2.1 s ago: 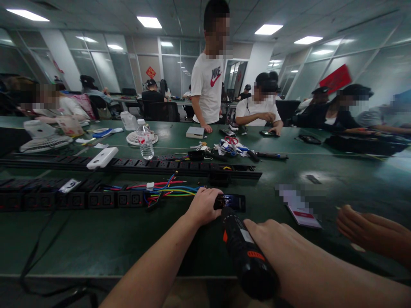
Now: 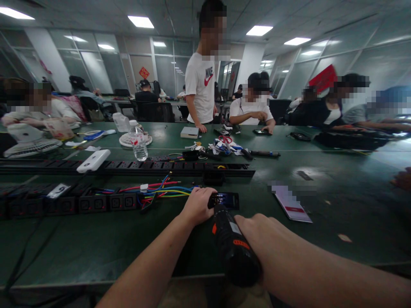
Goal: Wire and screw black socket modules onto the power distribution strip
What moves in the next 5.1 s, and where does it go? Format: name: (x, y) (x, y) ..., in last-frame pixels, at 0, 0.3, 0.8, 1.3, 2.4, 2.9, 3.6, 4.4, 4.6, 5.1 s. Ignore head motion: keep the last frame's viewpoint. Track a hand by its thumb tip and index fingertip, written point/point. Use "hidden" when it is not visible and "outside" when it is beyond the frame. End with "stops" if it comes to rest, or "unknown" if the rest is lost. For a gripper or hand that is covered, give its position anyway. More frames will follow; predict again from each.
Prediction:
black and orange cordless screwdriver: (232, 244) (232, 244) (233, 245) (236, 246) (237, 253) (238, 247) (247, 236) (256, 226) (254, 225) (251, 229)
black socket module: (225, 200) (225, 200) (225, 201) (225, 200) (226, 200) (224, 200) (223, 201) (221, 197) (221, 198) (211, 196)
left hand: (218, 206)/(219, 195) (218, 207)/(218, 195) (218, 206)/(218, 194) (218, 206)/(218, 195) (217, 208)/(217, 194) (217, 208)/(217, 193) (221, 210)/(218, 192) (205, 199)/(210, 191) (206, 195)/(209, 193) (206, 190)/(206, 192)
right hand: (248, 262)/(237, 241) (249, 260)/(237, 243) (249, 262)/(238, 243) (247, 261)/(240, 243) (259, 269)/(234, 235) (248, 275)/(233, 230) unknown

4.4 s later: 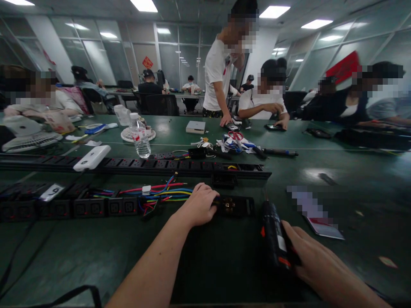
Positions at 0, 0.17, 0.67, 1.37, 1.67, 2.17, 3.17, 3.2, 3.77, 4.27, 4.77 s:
black and orange cordless screwdriver: (276, 242) (275, 242) (277, 253) stops
black socket module: (234, 206) (234, 207) (222, 204) (230, 203) (224, 203) (230, 199) (230, 203) (231, 203) (232, 209) (236, 206) (235, 206)
left hand: (216, 207)/(221, 198) (216, 202)/(220, 200) (217, 198)/(217, 199) (218, 196)/(216, 198) (218, 197)/(216, 198) (218, 196)/(216, 197) (218, 197)/(215, 199) (218, 198)/(215, 199) (220, 201)/(219, 203) (219, 199)/(218, 202) (219, 198)/(218, 199)
right hand: (299, 259)/(280, 224) (304, 249)/(287, 216) (222, 212)/(218, 196) (232, 214)/(221, 198) (223, 211)/(222, 199) (221, 210)/(223, 196) (223, 218)/(227, 196) (225, 219)/(227, 196) (231, 221)/(228, 204) (233, 220)/(228, 199) (232, 216)/(228, 199)

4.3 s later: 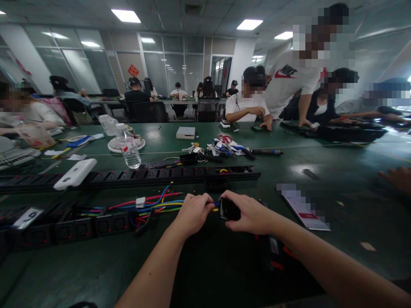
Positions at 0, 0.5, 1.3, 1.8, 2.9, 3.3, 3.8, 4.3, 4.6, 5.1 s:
black socket module: (229, 210) (228, 210) (226, 210) (229, 205) (229, 210) (228, 213) (225, 216) (228, 214) (225, 217) (232, 214)
right hand: (228, 224)/(222, 204) (227, 221)/(221, 203) (222, 223)/(220, 206) (226, 218)/(218, 201) (227, 223)/(223, 205) (224, 226)/(225, 208) (225, 229)/(225, 209) (224, 231)/(226, 209) (225, 232)/(225, 209) (234, 230)/(229, 210)

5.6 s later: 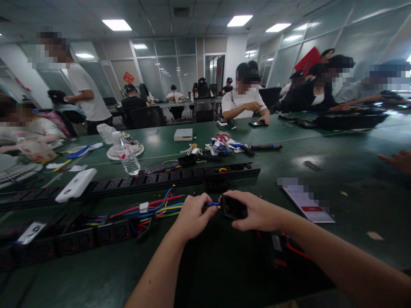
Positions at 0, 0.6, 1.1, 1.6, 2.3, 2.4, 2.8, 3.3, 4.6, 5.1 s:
black socket module: (234, 207) (231, 206) (232, 211) (258, 195) (232, 214) stops
left hand: (216, 206)/(212, 209) (213, 201)/(211, 208) (215, 205)/(212, 207) (210, 200)/(208, 206) (210, 199)/(208, 203) (210, 199)/(208, 203) (212, 200)/(209, 203) (215, 205)/(210, 205) stops
right hand: (234, 225)/(222, 202) (223, 219)/(220, 201) (227, 226)/(225, 207) (245, 204)/(246, 188) (227, 235)/(221, 192) (217, 211)/(218, 191) (218, 202)/(220, 204) (235, 211)/(220, 206) (232, 210)/(221, 205) (219, 236)/(207, 239)

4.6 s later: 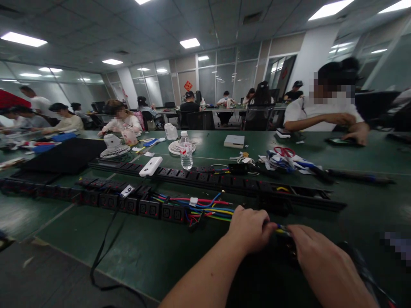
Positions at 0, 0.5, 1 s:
right hand: (301, 242)/(283, 231) (278, 266)/(260, 261) (272, 277)/(257, 264)

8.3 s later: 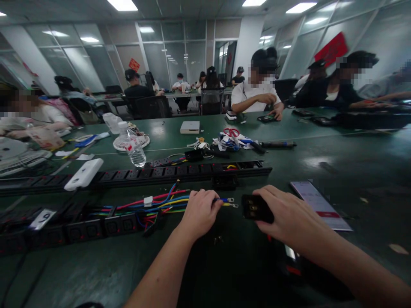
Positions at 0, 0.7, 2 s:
black socket module: (257, 208) (245, 215) (247, 216)
right hand: (260, 219)/(253, 200) (247, 223)/(242, 205) (248, 226)/(243, 205)

